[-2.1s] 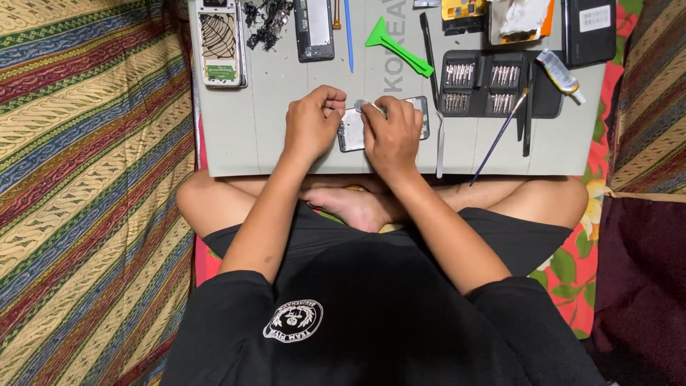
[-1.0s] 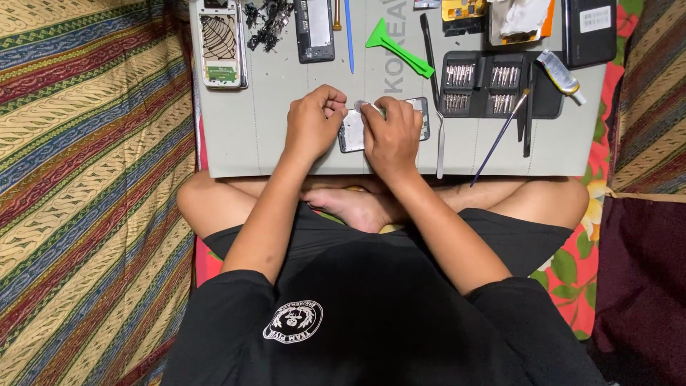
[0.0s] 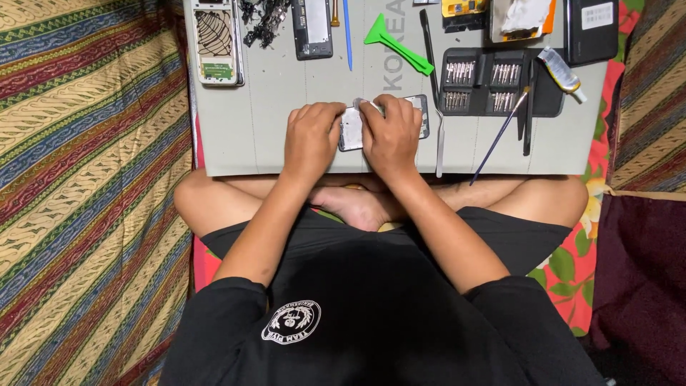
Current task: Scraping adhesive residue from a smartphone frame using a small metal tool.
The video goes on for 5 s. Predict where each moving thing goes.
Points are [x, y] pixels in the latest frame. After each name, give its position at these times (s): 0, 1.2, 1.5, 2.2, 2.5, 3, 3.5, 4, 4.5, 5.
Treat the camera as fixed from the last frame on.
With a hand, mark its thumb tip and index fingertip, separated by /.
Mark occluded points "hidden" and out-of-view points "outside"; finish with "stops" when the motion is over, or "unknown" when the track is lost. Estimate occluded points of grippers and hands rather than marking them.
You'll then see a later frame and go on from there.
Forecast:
small flat metal scraper: [359, 103] [360, 103] [360, 104] [358, 106] [359, 114] [354, 114] [355, 113] [356, 114] [350, 113] [350, 115]
left hand: [337, 117]/[345, 107] [281, 61]/[294, 54] [262, 18]/[271, 10] [353, 138]/[340, 100] [355, 135]/[337, 104] [360, 152]/[341, 103] stops
right hand: [361, 108]/[361, 106] [365, 113]/[362, 99] [364, 114]/[362, 100] [361, 110]/[362, 102] [361, 116]/[363, 115] [356, 112]/[358, 114] [358, 111]/[358, 114] [363, 113]/[363, 116] [355, 117]/[353, 118] [356, 116]/[356, 120]

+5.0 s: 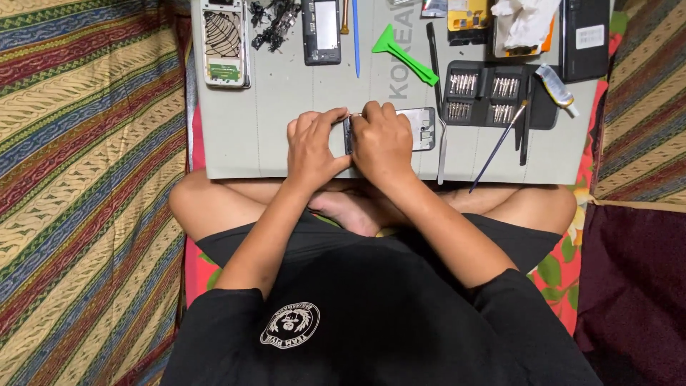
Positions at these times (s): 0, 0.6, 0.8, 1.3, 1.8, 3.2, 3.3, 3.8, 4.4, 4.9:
right hand: [358, 120]/[358, 123] [359, 124]/[363, 126] [354, 143]/[362, 125] [359, 130]/[355, 121] stops

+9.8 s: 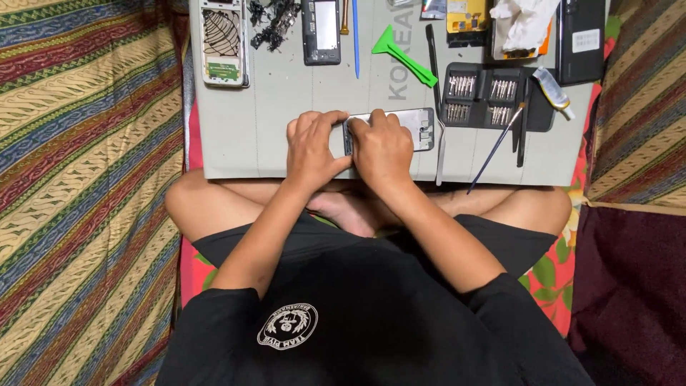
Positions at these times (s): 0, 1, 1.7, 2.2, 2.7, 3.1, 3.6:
small flat metal scraper: [353, 122] [369, 130] [374, 114] stops
left hand: [356, 154]/[344, 115] [364, 160]/[341, 111] [339, 115]/[340, 117] [342, 119]/[342, 118] [342, 109]/[342, 113] [329, 111]/[332, 110] [287, 38]/[285, 34]
right hand: [357, 126]/[354, 124] [367, 127]/[375, 112] [375, 120]/[381, 110] [376, 119]/[382, 110] stops

